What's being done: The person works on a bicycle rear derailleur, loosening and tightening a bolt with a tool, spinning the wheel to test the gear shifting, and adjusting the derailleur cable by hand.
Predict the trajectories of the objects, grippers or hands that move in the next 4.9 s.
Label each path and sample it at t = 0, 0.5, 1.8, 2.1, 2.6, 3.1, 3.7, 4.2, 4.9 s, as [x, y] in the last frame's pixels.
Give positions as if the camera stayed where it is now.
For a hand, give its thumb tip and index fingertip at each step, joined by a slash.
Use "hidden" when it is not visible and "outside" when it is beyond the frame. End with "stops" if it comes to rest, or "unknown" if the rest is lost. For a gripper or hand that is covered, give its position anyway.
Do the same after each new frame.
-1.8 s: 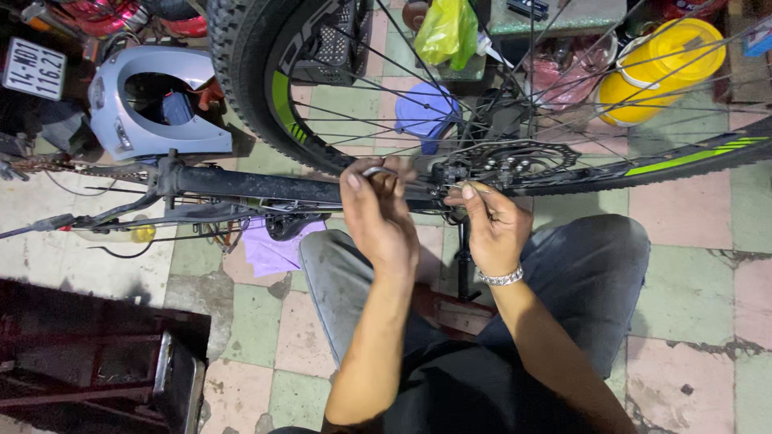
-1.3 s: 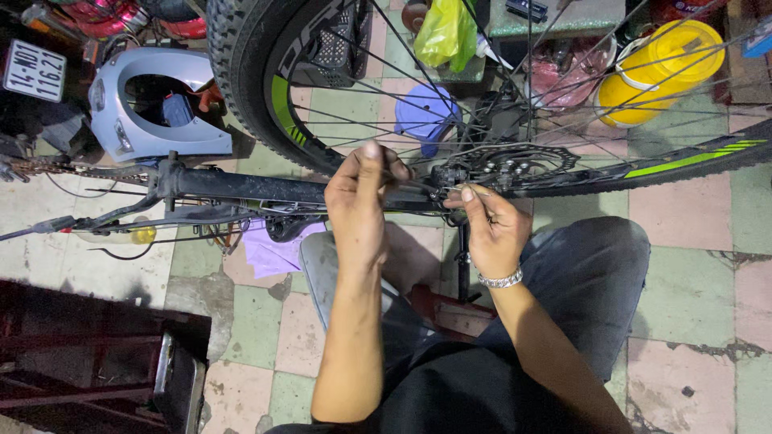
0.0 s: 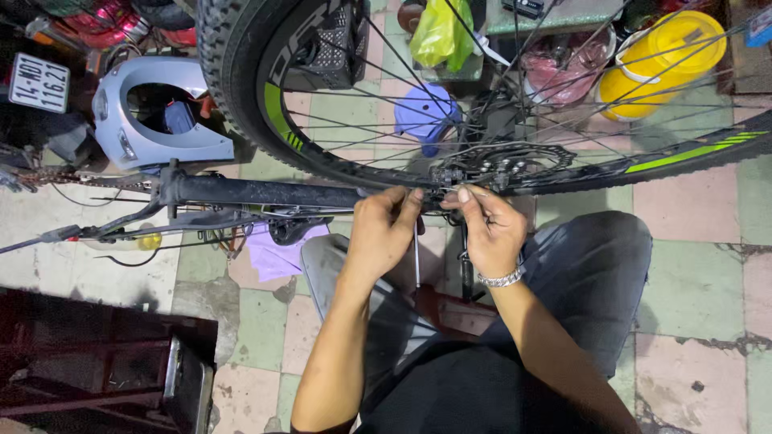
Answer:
silver hex key: [417, 251] [455, 224] [445, 242] [443, 239] [417, 212] [366, 178] [370, 223] [389, 234] [374, 198]
black bicycle wheel with green markings: [501, 115] [501, 115] [501, 115] [501, 115] [501, 115] [505, 116] [503, 114] [504, 123] [514, 157]
left hand: [418, 192]/[407, 213] [420, 180]/[437, 197] [427, 181]/[436, 214] [449, 231]/[413, 209] [421, 228]/[410, 188] [376, 185]/[395, 201] [369, 237]/[383, 242] [394, 237]/[405, 249] [382, 194]/[387, 221]
right hand: [463, 194]/[456, 189] [463, 196]/[464, 191] [462, 194]/[460, 187] [462, 192]/[456, 191] [464, 192]/[456, 191] [686, 131]/[722, 80] [481, 246]/[482, 217] [470, 263]/[466, 248] [449, 262]/[444, 251]

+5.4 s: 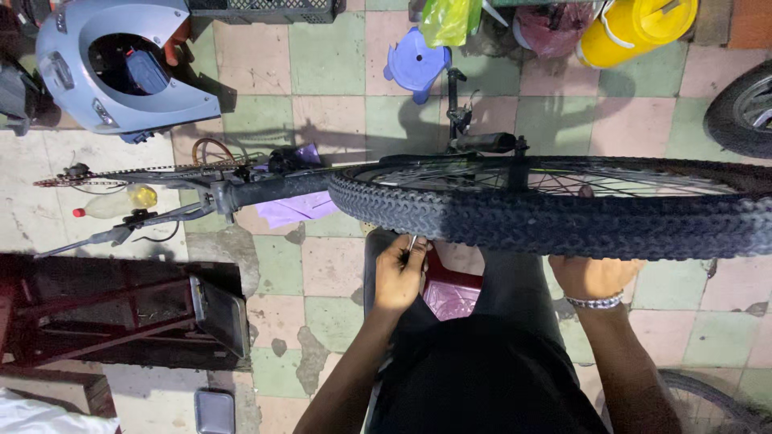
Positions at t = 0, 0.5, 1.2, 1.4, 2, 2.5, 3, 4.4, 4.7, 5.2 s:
silver hex key: [413, 242] [432, 245] [448, 245] [445, 244] [451, 248] [459, 247] [452, 261] [477, 250] [476, 245] [479, 243]
black bicycle wheel with green markings: [549, 205] [577, 204] [606, 203] [608, 204] [607, 205] [606, 206] [581, 207] stops
left hand: [423, 237]/[428, 250] [443, 244]/[446, 251] [457, 251]/[459, 247] [452, 254]/[455, 253] [461, 257]/[457, 257] [469, 252]/[463, 261] [458, 266]/[457, 273] [470, 268]/[483, 266] [470, 263]/[478, 269] [472, 267]/[481, 263]
right hand: [563, 227]/[584, 201] [593, 238]/[610, 221] [581, 253]/[594, 233] [579, 254]/[588, 242] [582, 252]/[598, 246] [582, 255]/[600, 245] [477, 251]/[465, 263] [478, 236]/[475, 239] [476, 226]/[470, 229] [492, 240]/[481, 239]

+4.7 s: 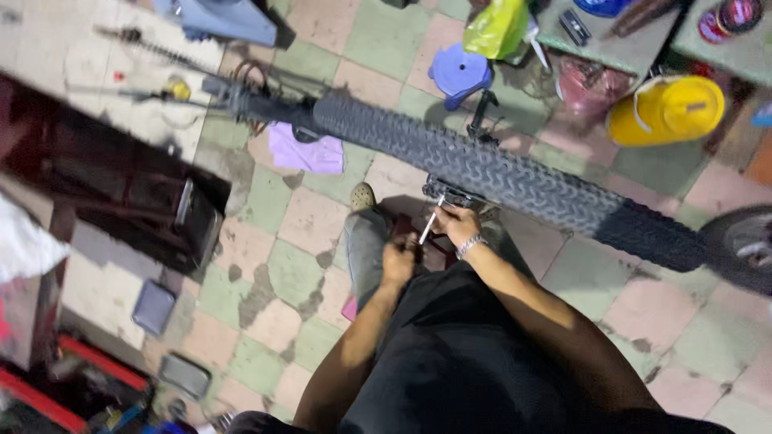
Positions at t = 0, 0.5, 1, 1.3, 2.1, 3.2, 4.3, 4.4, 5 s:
silver hex key: [429, 225] [431, 223] [433, 222] [432, 222] [434, 227] [414, 213] [410, 211] [409, 212] [410, 202]
left hand: [417, 236]/[422, 246] [417, 240]/[426, 241] [408, 242]/[428, 244] [412, 242]/[432, 245] [420, 248]/[427, 254] [419, 185]/[421, 174] [424, 175]/[428, 180] stops
right hand: [437, 210]/[432, 212] [443, 224]/[436, 222] [439, 224]/[431, 221] [438, 218]/[432, 217] [437, 221]/[432, 222] [410, 229]/[409, 227] [406, 223]/[413, 216] [405, 222]/[410, 222] [407, 211]/[403, 210]

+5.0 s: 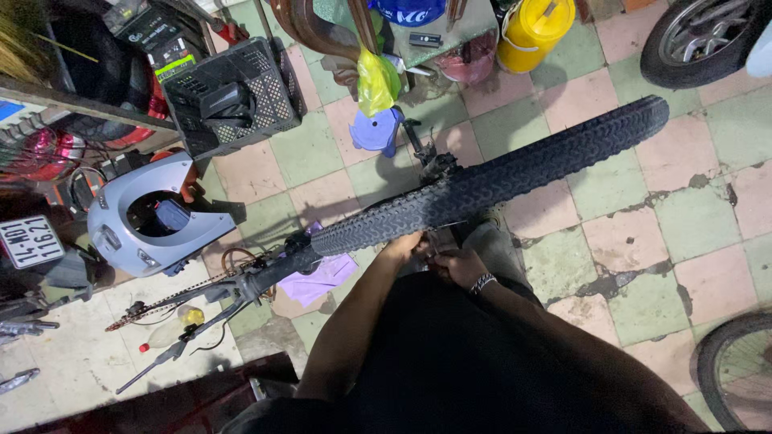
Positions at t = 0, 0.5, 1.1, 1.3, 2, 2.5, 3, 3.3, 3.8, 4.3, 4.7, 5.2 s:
silver hex key: [431, 247] hidden hidden hidden [436, 252] [431, 251] [436, 257] [436, 259] [427, 252] [417, 244] [417, 238] [410, 240]
left hand: [424, 221]/[430, 222] [415, 212]/[420, 213] [413, 216]/[420, 219] [415, 217]/[422, 219] [420, 227]/[414, 218] [424, 233]/[419, 224] [420, 218]/[418, 212] [419, 222]/[418, 217] [413, 224]/[415, 220] [391, 259]/[392, 257] [393, 259]/[391, 257] [388, 257]/[388, 251]
right hand: [436, 257]/[432, 259] [433, 235]/[428, 225] [437, 239]/[432, 243] [435, 242]/[446, 259] [442, 274]/[449, 270] [437, 278]/[442, 275] [444, 275]/[446, 273] [442, 273]/[447, 274] [431, 267]/[447, 247] [419, 241]/[414, 241] [414, 239]/[409, 237] [418, 233]/[414, 231]

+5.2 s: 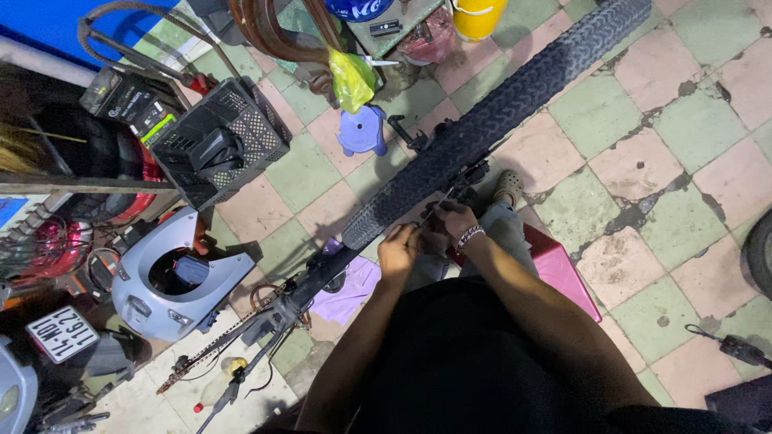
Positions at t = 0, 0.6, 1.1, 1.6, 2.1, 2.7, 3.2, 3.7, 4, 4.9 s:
silver hex key: [432, 212] [427, 223] [436, 211] [434, 212] [440, 209] [437, 208] [437, 211] [423, 231] [450, 216] [450, 215]
left hand: [416, 231]/[414, 225] [415, 224]/[419, 228] [418, 232]/[410, 226] [422, 229]/[417, 226] [438, 239]/[426, 225] [430, 229]/[419, 228] [435, 233]/[424, 233] [402, 229]/[409, 239] [444, 212]/[439, 209] [446, 199]/[446, 194]
right hand: [437, 207]/[433, 207] [442, 209]/[440, 206] [444, 206]/[436, 208] [441, 205]/[432, 204] [440, 201]/[433, 201] [438, 198]/[433, 199] [437, 197]/[433, 198] [437, 227]/[429, 224] [458, 227]/[452, 224] [457, 230]/[454, 231]

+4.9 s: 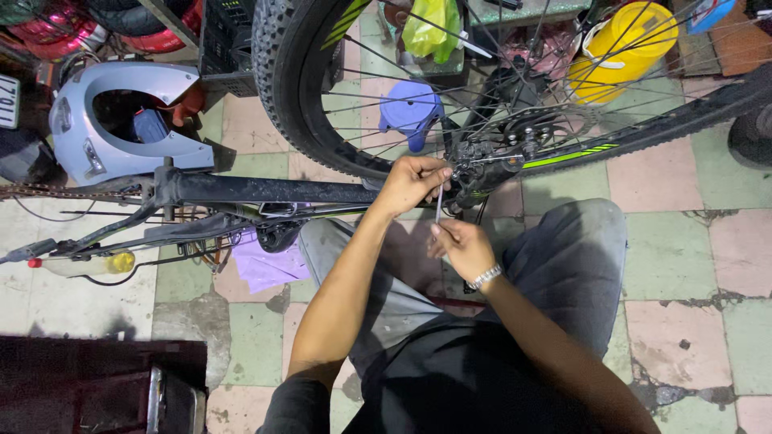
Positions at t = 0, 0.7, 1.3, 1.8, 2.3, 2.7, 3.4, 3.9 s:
silver hex key: [439, 203] [442, 189] [448, 181] [449, 186] [438, 210] [443, 197] [446, 206] [451, 199]
left hand: [448, 171]/[452, 168] [447, 173]/[451, 163] [446, 173]/[452, 165] [448, 173]/[447, 180] [438, 183]/[439, 187] [447, 171]/[448, 166] [450, 165]/[452, 175] [451, 169]/[457, 176]
right hand: [436, 231]/[430, 233] [439, 203]/[435, 200] [442, 193]/[439, 189] [445, 195]/[444, 207] [440, 230]/[449, 224] [438, 206]/[442, 192] [442, 222]/[442, 233] [451, 221]/[447, 229]

